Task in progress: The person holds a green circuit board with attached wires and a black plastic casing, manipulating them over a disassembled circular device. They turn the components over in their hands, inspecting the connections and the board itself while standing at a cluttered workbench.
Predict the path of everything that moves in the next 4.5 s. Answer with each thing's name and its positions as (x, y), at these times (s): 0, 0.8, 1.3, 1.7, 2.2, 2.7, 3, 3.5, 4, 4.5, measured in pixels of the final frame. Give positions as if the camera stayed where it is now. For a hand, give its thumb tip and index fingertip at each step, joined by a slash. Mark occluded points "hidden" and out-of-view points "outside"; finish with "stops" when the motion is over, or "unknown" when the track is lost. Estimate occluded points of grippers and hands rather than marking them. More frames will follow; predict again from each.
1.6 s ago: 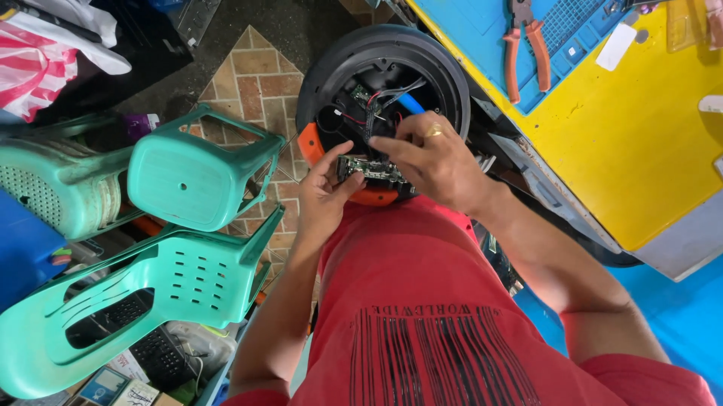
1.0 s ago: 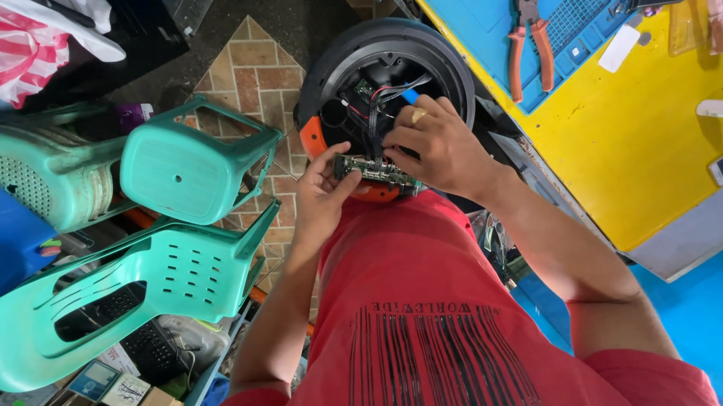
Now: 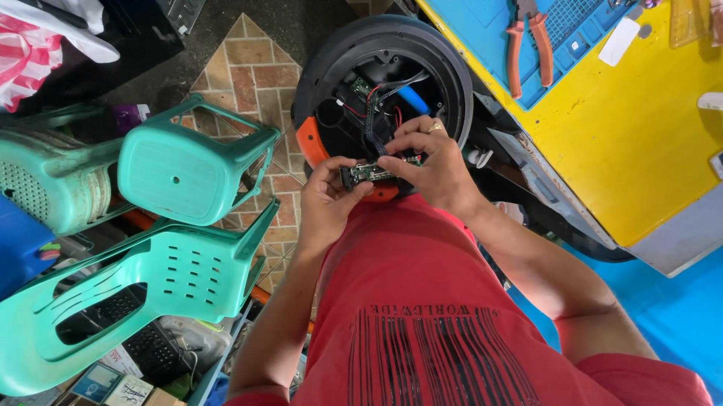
green circuit board: (377, 170) (378, 164) (376, 163) (372, 163) (374, 166) (384, 167) (381, 170) (385, 170) (381, 167) (395, 171)
left hand: (368, 184)/(352, 161) (364, 174)/(347, 152) (357, 168)/(340, 137) (357, 168)/(342, 137) (360, 170)/(347, 145) (364, 170)/(351, 145) (359, 166)/(347, 144) (364, 173)/(350, 148) (373, 173)/(365, 147) (388, 170)/(377, 151)
right hand: (380, 164)/(388, 150) (398, 180)/(403, 163) (408, 156)/(403, 148) (380, 157)/(386, 151) (403, 171)/(400, 162) (414, 150)/(409, 147) (415, 147)/(409, 146) (417, 141)/(409, 139) (419, 144)/(413, 142) (429, 147)/(426, 156)

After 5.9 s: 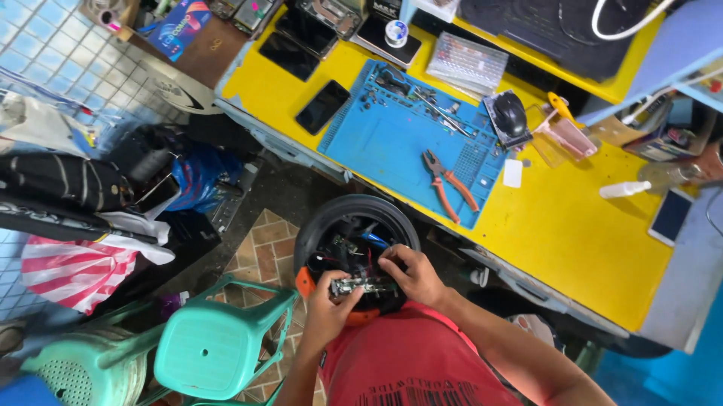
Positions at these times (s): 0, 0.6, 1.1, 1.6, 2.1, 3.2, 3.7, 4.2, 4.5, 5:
green circuit board: (361, 286) (369, 267) (350, 275) (327, 268) (287, 239) (280, 215) (274, 216) (273, 217) stops
round black casing with orange handle: (357, 258) (357, 258) (354, 255) (332, 247) (296, 219) (297, 200) stops
left hand: (360, 290)/(350, 278) (368, 271)/(355, 253) (350, 287)/(332, 260) (290, 244)/(273, 217) (239, 213)/(239, 180) (256, 224)/(257, 207) (250, 213)/(257, 198) stops
right hand: (382, 262)/(381, 263) (408, 238)/(406, 236) (374, 272)/(411, 243) (345, 262)/(376, 234) (312, 236)/(349, 214) (298, 230)/(307, 211) (288, 242)/(304, 228) (290, 246)/(305, 231) (293, 245)/(307, 232) (295, 257)/(309, 240)

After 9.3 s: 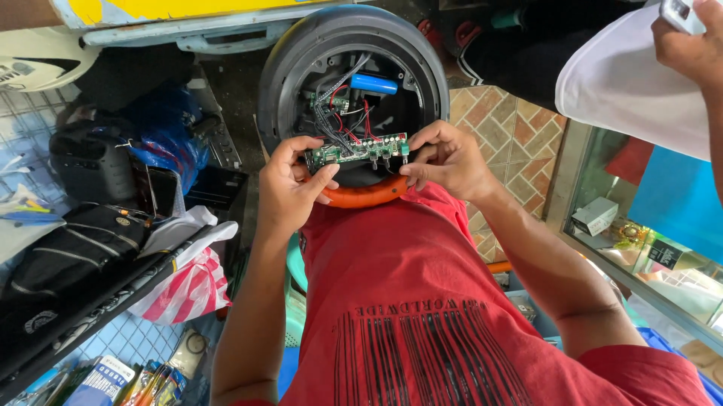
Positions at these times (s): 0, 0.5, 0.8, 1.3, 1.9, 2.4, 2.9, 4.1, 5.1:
left hand: (334, 167)/(319, 146) (341, 168)/(322, 136) (342, 162)/(329, 133) (335, 168)/(325, 137) (344, 172)/(329, 145) (351, 171)/(335, 144) (332, 158)/(326, 139) (352, 171)/(337, 142) (344, 158)/(331, 143)
right hand: (408, 171)/(414, 147) (409, 175)/(409, 149) (396, 194)/(394, 165) (405, 171)/(399, 158) (414, 162)/(405, 149) (420, 159)/(411, 147) (464, 135)/(447, 131) (422, 154)/(419, 137) (406, 154)/(423, 120)

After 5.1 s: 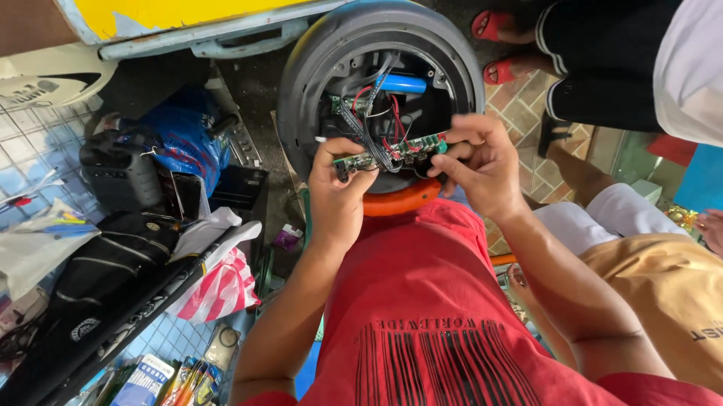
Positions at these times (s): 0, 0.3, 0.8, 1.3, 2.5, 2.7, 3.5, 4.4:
left hand: (371, 166)/(357, 150) (375, 163)/(353, 158) (375, 166)/(355, 165) (377, 165)/(354, 164) (381, 183)/(357, 148) stops
right hand: (438, 158)/(456, 119) (436, 158)/(443, 132) (436, 158)/(445, 143) (434, 158)/(442, 141) (439, 162)/(438, 128) stops

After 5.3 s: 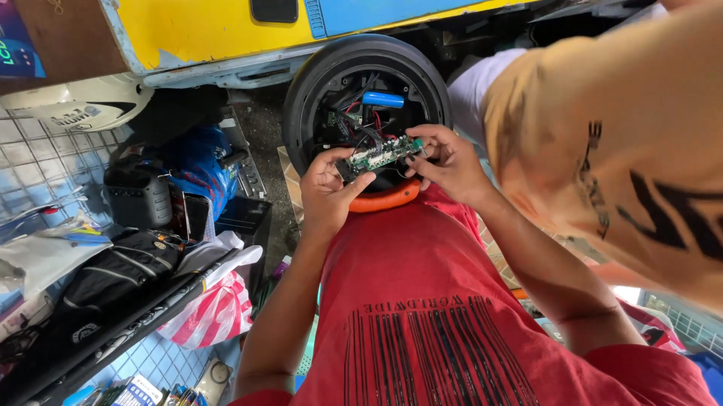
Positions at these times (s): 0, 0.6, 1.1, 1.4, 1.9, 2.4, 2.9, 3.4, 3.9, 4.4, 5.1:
black smartphone: (275, 10) (275, 10) (275, 10) (275, 10) (275, 10) (275, 10) (275, 10) (275, 10) outside outside outside
left hand: (370, 182)/(348, 157) (379, 181)/(356, 153) (369, 169)/(349, 147) (374, 179)/(352, 157) (367, 172)/(349, 153) (362, 167)/(342, 154) (353, 161)/(335, 148) (284, 111)/(284, 111) outside outside (359, 175)/(328, 150)
right hand: (411, 163)/(409, 132) (408, 156)/(402, 127) (415, 157)/(410, 129) (417, 159)/(415, 129) (419, 160)/(417, 135) (412, 158)/(420, 134) (401, 143)/(413, 131) (406, 145)/(416, 131) (415, 137)/(421, 127) (416, 134)/(421, 123) (410, 140)/(418, 128)

